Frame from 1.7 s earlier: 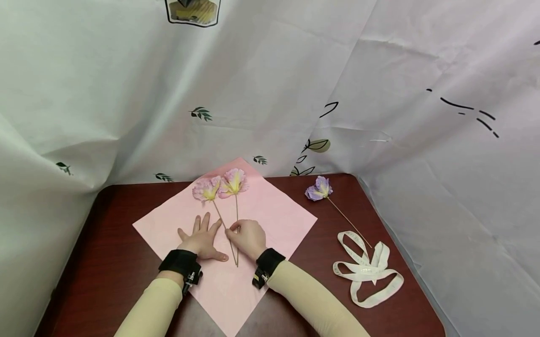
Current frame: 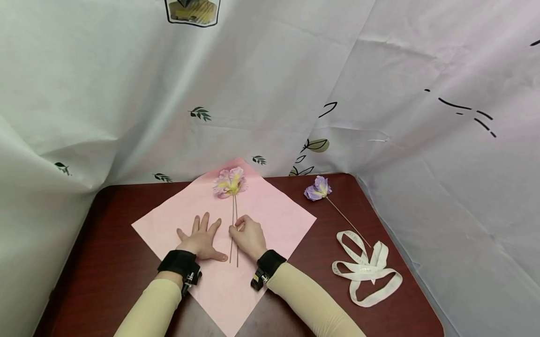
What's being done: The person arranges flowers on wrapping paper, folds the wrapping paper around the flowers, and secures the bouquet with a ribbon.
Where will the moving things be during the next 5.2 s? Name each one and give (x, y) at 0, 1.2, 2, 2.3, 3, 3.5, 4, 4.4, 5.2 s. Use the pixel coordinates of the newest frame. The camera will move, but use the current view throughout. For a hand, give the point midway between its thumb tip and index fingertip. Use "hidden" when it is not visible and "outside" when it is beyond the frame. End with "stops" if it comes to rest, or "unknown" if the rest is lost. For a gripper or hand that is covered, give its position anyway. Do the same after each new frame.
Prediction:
purple artificial flower: (332, 204) (332, 204) (333, 204) (333, 204) (335, 200) (329, 185) (291, 190) (258, 204) (241, 202)
right hand: (233, 228) (279, 209) (349, 218) (353, 223) (355, 216) (332, 202) (293, 214) (257, 227) (236, 221)

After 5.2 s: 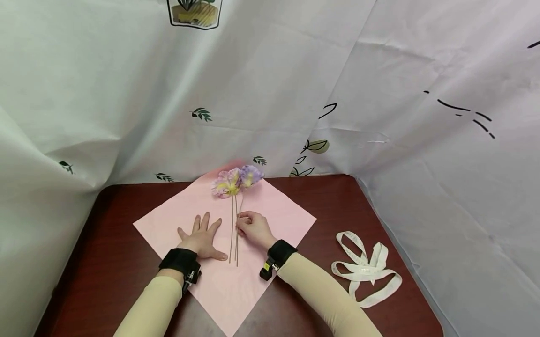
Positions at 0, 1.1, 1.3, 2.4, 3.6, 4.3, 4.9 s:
right hand: (236, 221) (238, 216) (238, 215) (237, 217) (264, 266) (268, 278) (273, 282)

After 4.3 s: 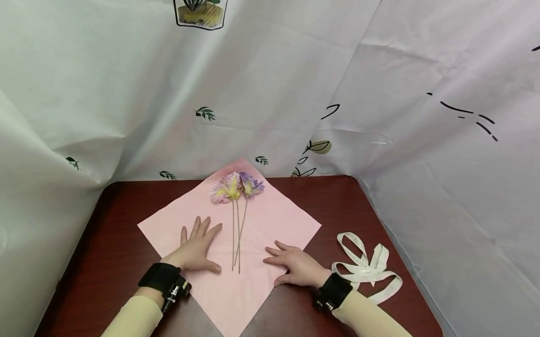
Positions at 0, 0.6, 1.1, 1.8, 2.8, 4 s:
left hand: (222, 251) (210, 280) (208, 272) (204, 283) (197, 270) (188, 264)
right hand: (269, 276) (273, 281) (274, 280) (278, 274) (282, 266) (290, 266)

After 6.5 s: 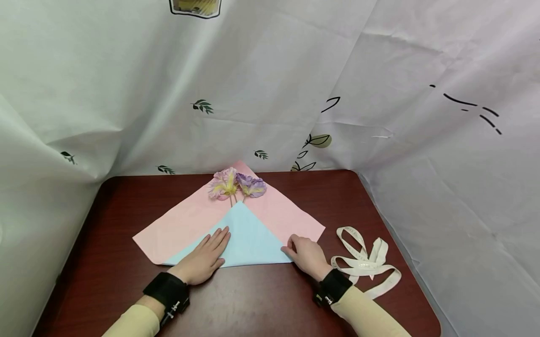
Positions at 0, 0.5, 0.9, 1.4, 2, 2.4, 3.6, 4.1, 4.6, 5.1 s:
left hand: (228, 249) (228, 249) (224, 253) (216, 255) (198, 258) (179, 261) (185, 276) (183, 271) stops
right hand: (288, 252) (247, 259) (248, 265) (263, 258) (265, 257) (267, 256) (285, 243) stops

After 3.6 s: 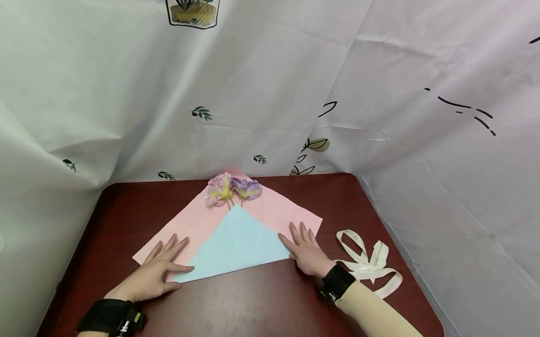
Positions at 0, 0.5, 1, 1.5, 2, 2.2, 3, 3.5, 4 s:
right hand: (285, 247) (288, 245) (287, 245) (288, 245) (287, 246) (287, 246) (287, 246) (288, 246) (238, 265)

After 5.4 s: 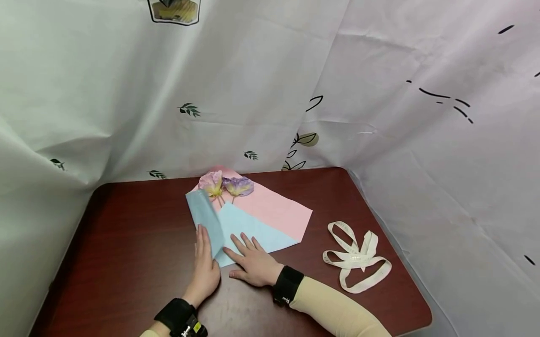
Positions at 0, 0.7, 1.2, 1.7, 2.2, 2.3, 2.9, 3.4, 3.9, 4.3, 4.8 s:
left hand: (207, 246) (218, 256) (220, 256) (219, 219) (215, 221) (214, 219) (212, 213) (212, 209) (220, 236) (223, 258) (225, 261)
right hand: (226, 264) (227, 259) (229, 247) (231, 249) (232, 251) (232, 251) (232, 251) (233, 251) (234, 253) (236, 241) (231, 244)

